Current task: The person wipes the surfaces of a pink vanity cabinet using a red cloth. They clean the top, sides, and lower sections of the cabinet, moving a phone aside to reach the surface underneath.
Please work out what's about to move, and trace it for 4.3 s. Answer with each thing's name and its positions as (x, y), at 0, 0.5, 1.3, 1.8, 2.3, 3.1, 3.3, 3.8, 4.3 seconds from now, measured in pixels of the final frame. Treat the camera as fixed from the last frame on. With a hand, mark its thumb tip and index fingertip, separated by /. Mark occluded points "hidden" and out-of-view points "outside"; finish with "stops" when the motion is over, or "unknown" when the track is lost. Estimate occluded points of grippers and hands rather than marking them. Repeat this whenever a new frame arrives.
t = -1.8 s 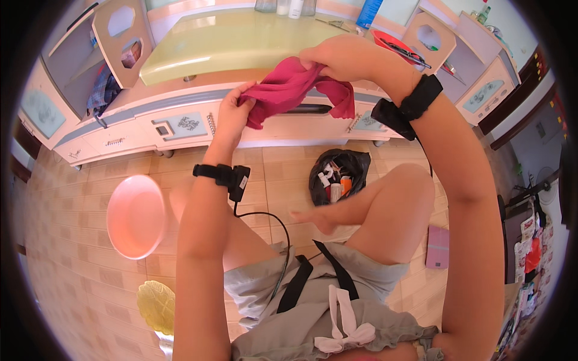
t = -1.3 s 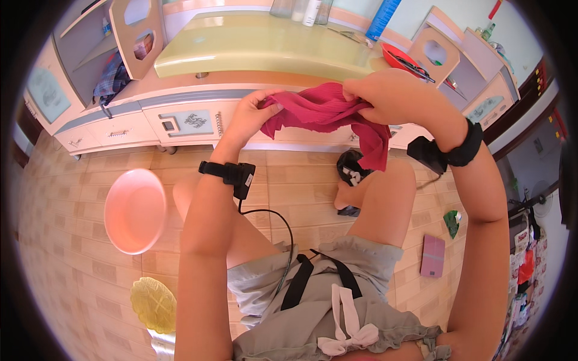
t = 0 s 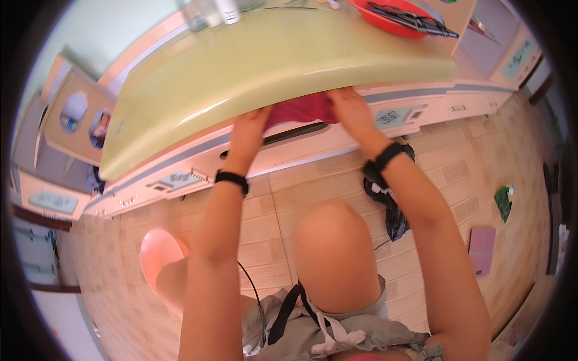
red cloth: (301, 110) (253, 130) (338, 107) (211, 143) (154, 173) (280, 118) (295, 112) (230, 148) (187, 137)
left hand: (256, 122)/(269, 104) (232, 136)/(232, 116) (298, 112)/(305, 92) (178, 153)/(180, 137) (141, 174)/(132, 164) (247, 121)/(246, 104) (259, 117)/(261, 103) (205, 150)/(208, 132) (159, 148)/(158, 129)
right hand: (329, 104)/(320, 93) (276, 115)/(266, 104) (376, 100)/(361, 86) (235, 127)/(221, 121) (167, 156)/(161, 150) (302, 105)/(295, 80) (325, 101)/(318, 81) (252, 137)/(228, 132) (218, 123)/(195, 118)

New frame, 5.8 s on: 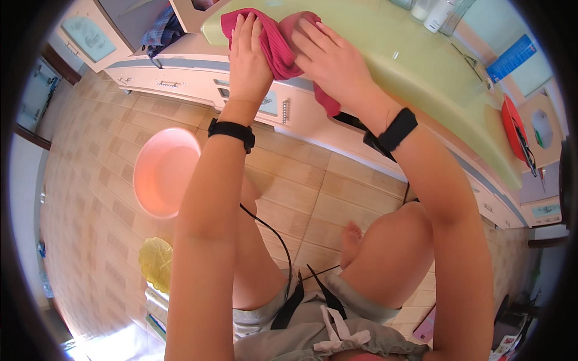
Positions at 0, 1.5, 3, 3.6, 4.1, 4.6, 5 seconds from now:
red cloth: (280, 45) (234, 86) (252, 103) (262, 116) (270, 122) (256, 121) (271, 132)
left hand: (265, 45)/(259, 18) (230, 90)/(222, 84) (242, 99)/(245, 99) (245, 114)/(237, 111) (258, 124)/(255, 123) (234, 116)/(229, 109) (255, 121)/(250, 114)
right hand: (310, 60)/(303, 54) (259, 98)/(248, 90) (267, 113)/(263, 105) (277, 130)/(272, 121) (281, 141)/(281, 135) (265, 132)/(265, 126) (276, 148)/(278, 145)

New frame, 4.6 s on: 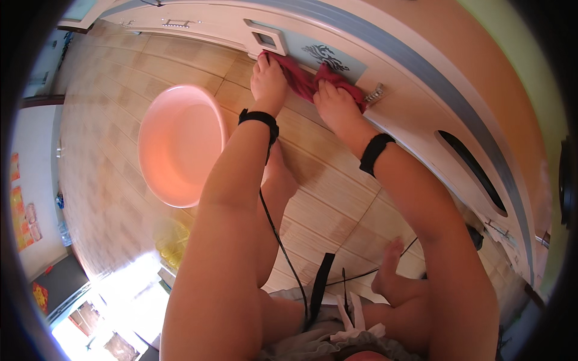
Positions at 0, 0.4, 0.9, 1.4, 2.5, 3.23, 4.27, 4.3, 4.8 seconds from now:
red cloth: (309, 81) (330, 102) (360, 125) (277, 72) (343, 107) (294, 81) (381, 133) (387, 134) (429, 109)
left hand: (277, 70)/(270, 57) (307, 81)/(301, 70) (336, 101)/(341, 89) (249, 68)/(251, 65) (332, 112)/(336, 102) (273, 77)/(275, 66) (356, 113)/(358, 110) (360, 115)/(362, 112) (392, 94)/(387, 66)
right hand: (321, 102)/(321, 93) (333, 127)/(336, 122) (375, 152)/(375, 148) (280, 100)/(281, 94) (346, 146)/(338, 133) (323, 105)/(318, 98) (413, 169)/(408, 154) (419, 170)/(413, 154) (472, 158)/(474, 143)

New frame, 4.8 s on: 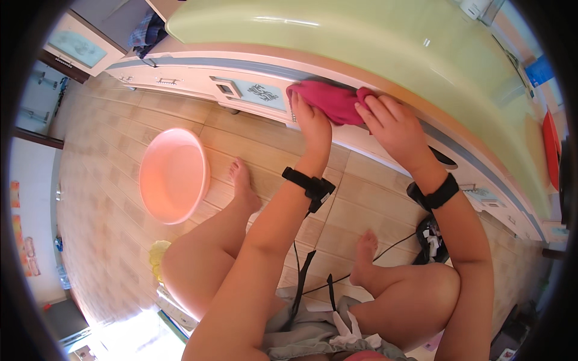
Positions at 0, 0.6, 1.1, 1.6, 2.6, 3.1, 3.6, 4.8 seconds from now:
red cloth: (332, 100) (373, 117) (311, 86) (332, 92) (343, 92) (320, 88) (299, 89) (332, 96)
left hand: (311, 102)/(303, 84) (376, 124)/(362, 109) (324, 91)/(307, 78) (342, 99)/(326, 88) (352, 99)/(341, 90) (331, 93)/(323, 91) (308, 87)/(299, 85) (334, 100)/(323, 91)
right hand: (373, 117)/(364, 104) (406, 141)/(398, 131) (349, 107)/(340, 98) (371, 114)/(364, 106) (394, 126)/(382, 115) (355, 104)/(346, 95) (320, 95)/(307, 86) (371, 104)/(353, 92)

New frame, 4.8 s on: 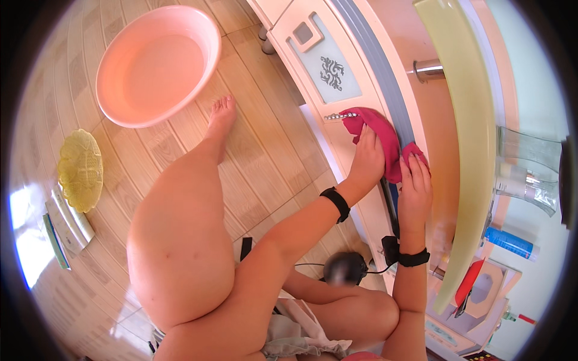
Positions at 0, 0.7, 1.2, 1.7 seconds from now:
red cloth: (385, 139) (385, 150) (370, 140) (368, 136)
left hand: (380, 141)/(379, 126) (376, 151)/(372, 122) (360, 145)/(356, 120) (354, 135)/(349, 113)
right hand: (408, 175)/(406, 157) (418, 174)/(416, 157) (395, 173)/(393, 156) (388, 174)/(386, 156)

